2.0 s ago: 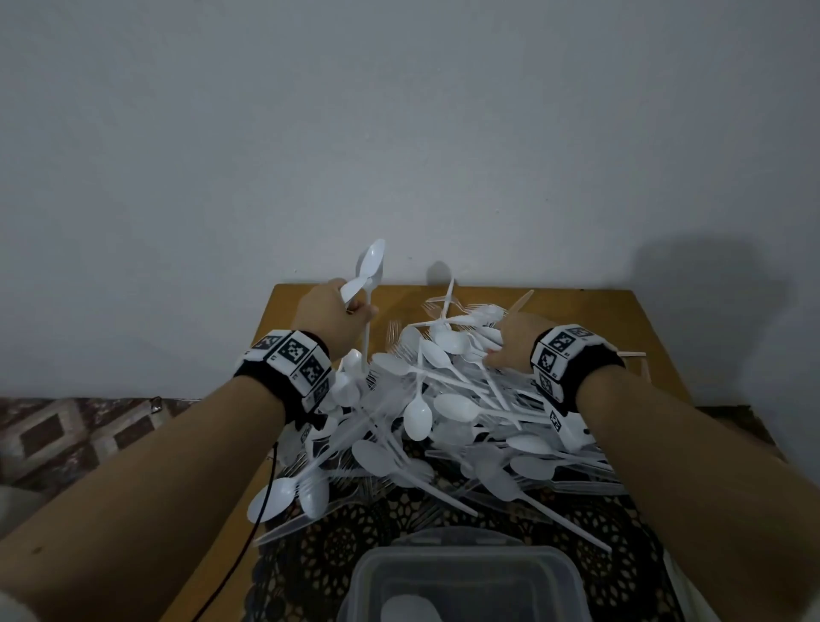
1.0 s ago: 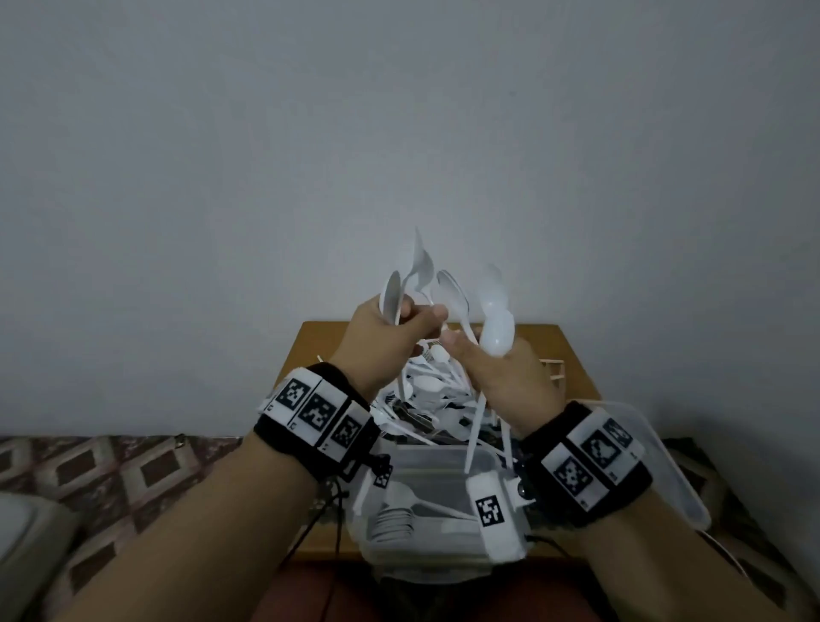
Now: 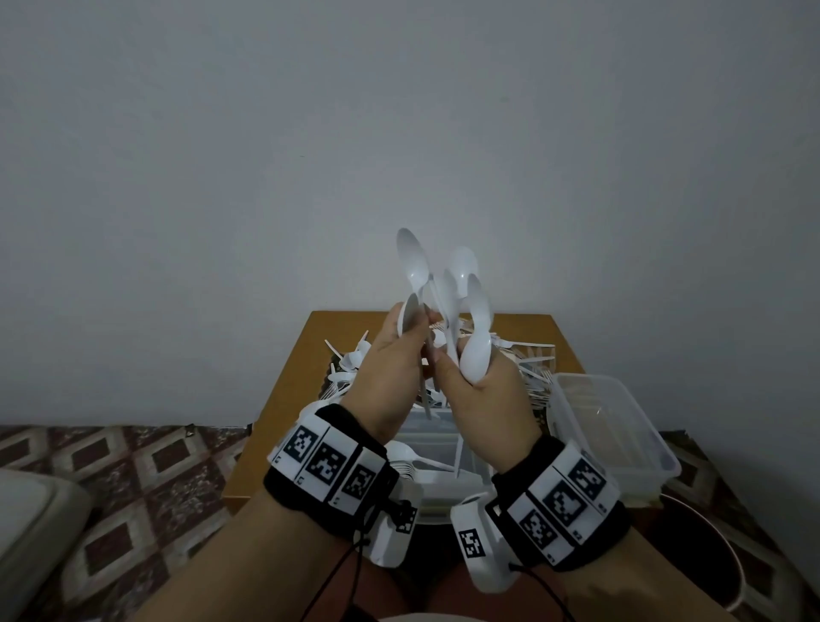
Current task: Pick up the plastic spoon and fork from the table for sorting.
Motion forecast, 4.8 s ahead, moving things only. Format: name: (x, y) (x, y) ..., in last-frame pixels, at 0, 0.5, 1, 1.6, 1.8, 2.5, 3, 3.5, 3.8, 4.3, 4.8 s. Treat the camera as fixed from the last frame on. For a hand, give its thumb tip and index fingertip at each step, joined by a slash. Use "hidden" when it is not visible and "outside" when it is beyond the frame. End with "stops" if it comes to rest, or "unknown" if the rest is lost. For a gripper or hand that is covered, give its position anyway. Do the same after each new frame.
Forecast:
stack of white plastic spoons: (413, 301) (420, 302) (406, 309) (389, 305) (393, 301) (395, 311) (414, 319) (403, 315) (407, 314) (400, 312) (412, 310)
handful of white plastic spoons: (466, 323) (471, 324) (479, 327) (456, 342) (453, 348) (457, 345) (465, 350) (477, 349) (473, 351) (480, 347) (461, 352)
left hand: (424, 306)/(449, 313) (432, 312)/(456, 304) (401, 317)/(424, 330) (396, 321)/(425, 318) (398, 313)/(427, 321) (422, 331)/(434, 337) (435, 356)/(455, 343) (428, 332)/(440, 335) (419, 334)/(435, 342) (407, 328)/(434, 331) (421, 322)/(441, 338)
right hand: (434, 347)/(434, 359) (440, 353)/(445, 371) (453, 358)/(459, 379) (424, 380)/(428, 394) (417, 381)/(426, 391) (424, 381)/(427, 394) (434, 392)/(436, 405) (444, 369)/(445, 386) (431, 365)/(435, 380) (441, 355)/(447, 356) (419, 357)/(424, 362)

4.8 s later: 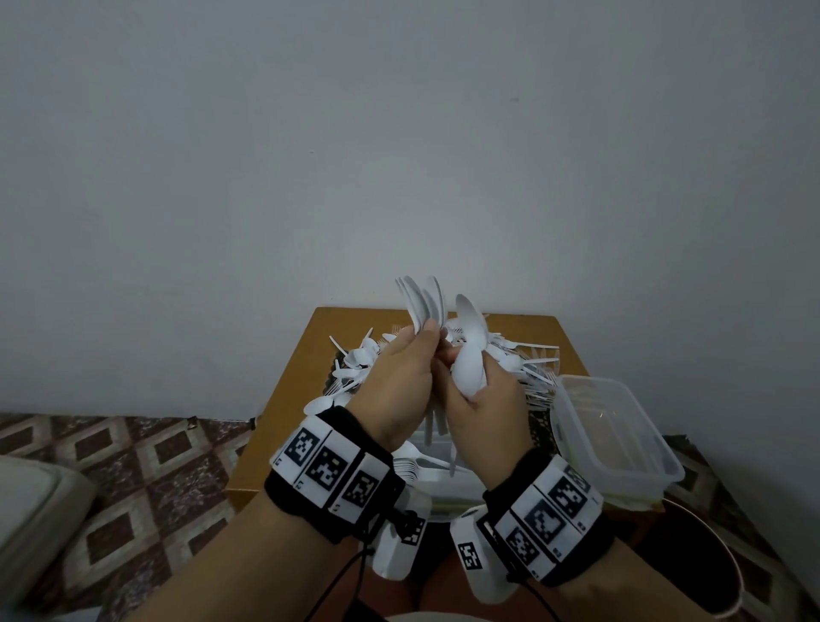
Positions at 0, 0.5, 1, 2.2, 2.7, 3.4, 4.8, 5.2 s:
stack of white plastic spoons: (422, 309) (428, 311) (402, 310) (446, 317) (425, 301) (411, 304) (453, 386) (453, 425)
handful of white plastic spoons: (470, 353) (473, 341) (483, 336) (494, 328) (472, 309) (451, 318) hidden hidden
left hand: (430, 322)/(449, 338) (437, 332)/(459, 341) (429, 329)/(426, 338) (454, 337)/(478, 343) (434, 324)/(454, 329) (425, 320)/(449, 329) (411, 414)/(408, 411) (398, 437)/(400, 442)
right hand: (428, 357)/(433, 362) (442, 346)/(448, 363) (469, 374)/(456, 347) (456, 334)/(476, 328) (469, 340)/(465, 343) (451, 340)/(433, 350) (484, 398)/(457, 377) (487, 428)/(461, 418)

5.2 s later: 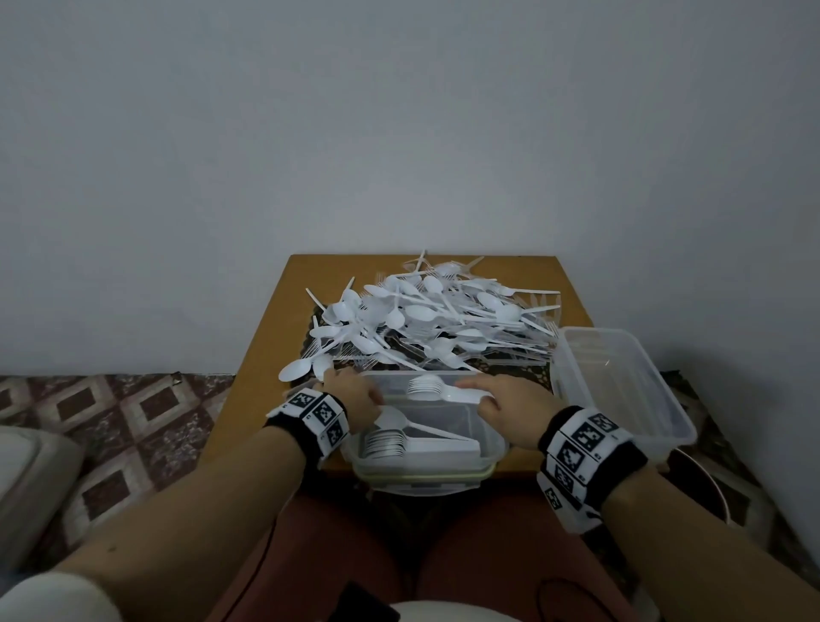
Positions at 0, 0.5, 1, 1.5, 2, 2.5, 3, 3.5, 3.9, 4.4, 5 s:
stack of white plastic spoons: (443, 391) (420, 409) (403, 431) (406, 424) (411, 444) stops
bunch of white plastic spoons: hidden hidden hidden hidden hidden hidden hidden hidden hidden (417, 273) (423, 255)
left hand: (382, 406)/(385, 410) (393, 421)/(387, 423) (389, 474)/(376, 364) (392, 455)/(374, 359) (353, 292)/(336, 278) (378, 284)/(371, 281) (376, 289)/(368, 288) (374, 285)/(372, 285) (369, 285)/(367, 287) (370, 283)/(369, 285) (364, 264)/(364, 274)
right hand: (481, 395)/(452, 383) (443, 403)/(432, 400) (429, 428)/(416, 418) (433, 426)/(408, 409) (478, 300)/(470, 299) (485, 267)/(486, 266) (442, 265)/(455, 266) (440, 276)/(443, 273) (427, 278)/(432, 289) (432, 272)/(411, 258) (433, 256)/(439, 256)

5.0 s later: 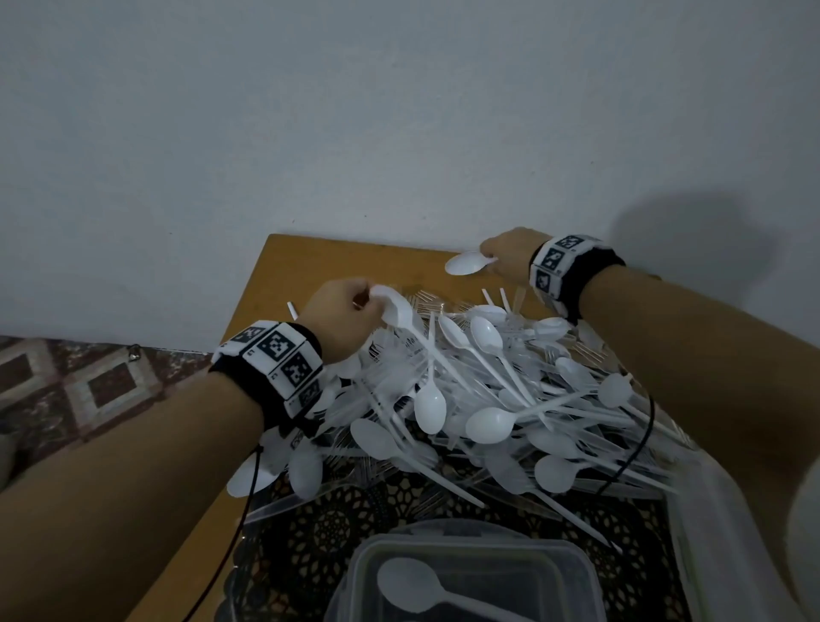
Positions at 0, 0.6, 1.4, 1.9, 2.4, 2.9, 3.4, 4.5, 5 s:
bunch of white plastic spoons: (471, 263) (498, 274) (565, 236) (504, 306) (519, 261) (556, 243) (674, 243) hidden hidden
small bunch of white plastic spoons: (395, 309) (334, 278) (324, 314) (318, 289) (328, 299) (427, 376) (435, 380) hidden hidden
left hand: (383, 292)/(382, 307) (365, 272)/(338, 286) (336, 340)/(311, 341) (323, 300)/(307, 319) (330, 323)/(331, 326) (441, 440)/(421, 403) (451, 395)/(440, 382) unknown
right hand: (487, 268)/(495, 266) (514, 281)/(520, 271) (530, 230)/(546, 248) (483, 326)/(523, 340) (519, 270)/(529, 267) (540, 251)/(541, 268) (652, 237)/(644, 247) unknown

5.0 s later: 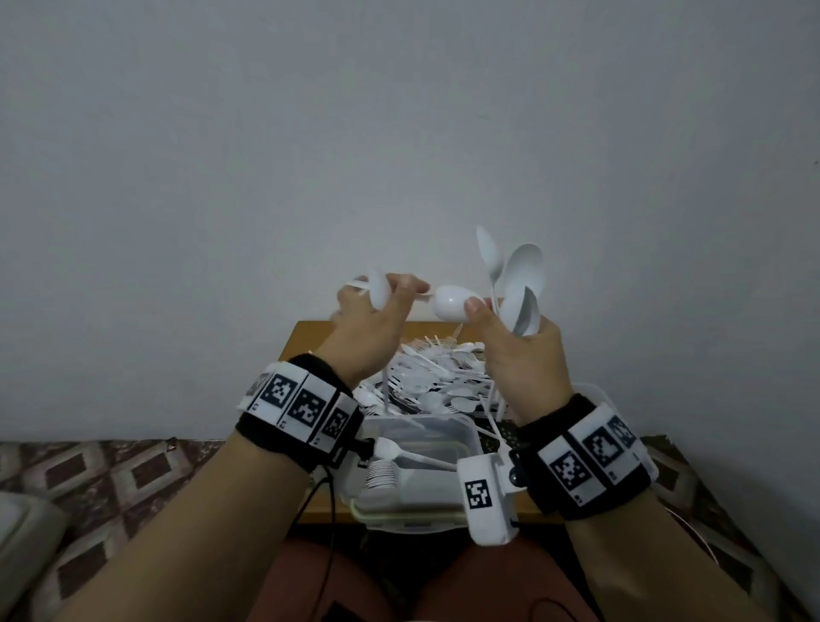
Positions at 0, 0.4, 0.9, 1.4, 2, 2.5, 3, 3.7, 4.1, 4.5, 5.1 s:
bunch of white plastic spoons: (515, 290) (443, 365) (417, 409) (398, 435) (396, 427) (404, 354) (436, 314) (438, 346) (492, 343) (510, 349) (490, 346)
small bunch of white plastic spoons: (379, 292) (356, 339) (328, 332) (313, 325) (304, 325) (327, 320) (383, 294) (392, 314) hidden hidden hidden
clear container with green-rimmed lid: (414, 472) (414, 472) (414, 472) (414, 472) (414, 472) (414, 472) (414, 472) (414, 472) (420, 468) (420, 459) (424, 450)
left hand: (409, 272)/(428, 291) (382, 322)/(398, 330) (343, 319)/(346, 334) (329, 339)/(341, 323) (322, 335)/(332, 323) (344, 310)/(360, 305) (398, 299)/(420, 314) (420, 306)/(423, 325) (398, 528)/(401, 457) (394, 515)/(387, 465) (417, 474)/(397, 443)
right hand: (474, 299)/(479, 315) (423, 388)/(437, 399) (418, 430)/(439, 428) (421, 446)/(431, 444) (409, 445)/(429, 437) (398, 386)/(412, 385) (406, 334)/(422, 342) (426, 369)/(441, 376) (476, 360)/(477, 367) (495, 366)/(496, 376) (471, 367)/(480, 381)

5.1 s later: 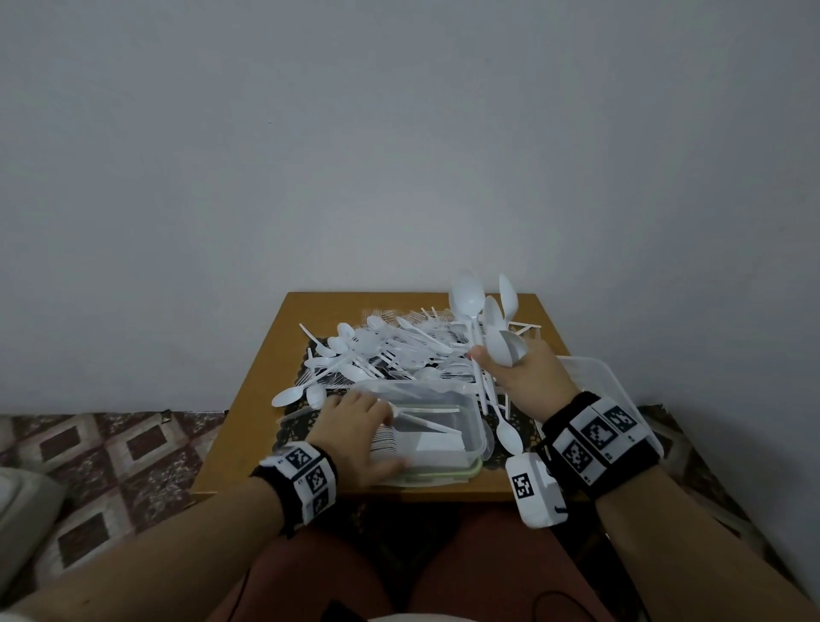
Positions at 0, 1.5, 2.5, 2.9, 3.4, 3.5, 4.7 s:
bunch of white plastic spoons: (492, 323) (464, 312) (449, 317) (464, 302) (453, 317) (451, 322) (458, 309)
small bunch of white plastic spoons: hidden (398, 266) (373, 288) (379, 280) (394, 291) (400, 290) (413, 292)
clear container with green-rimmed lid: (420, 430) (419, 446) stops
left hand: (411, 457)/(391, 424) (388, 287)/(421, 297) (381, 305)/(402, 319) (393, 309)/(415, 304) (420, 315)/(449, 316) (418, 315)/(446, 318) (425, 308)/(432, 328)
right hand: (471, 345)/(481, 361) (433, 318)/(428, 329) (427, 326)/(437, 332) (443, 314)/(458, 312) (422, 316)/(424, 320) (421, 319)/(421, 328) (423, 306)/(413, 277)

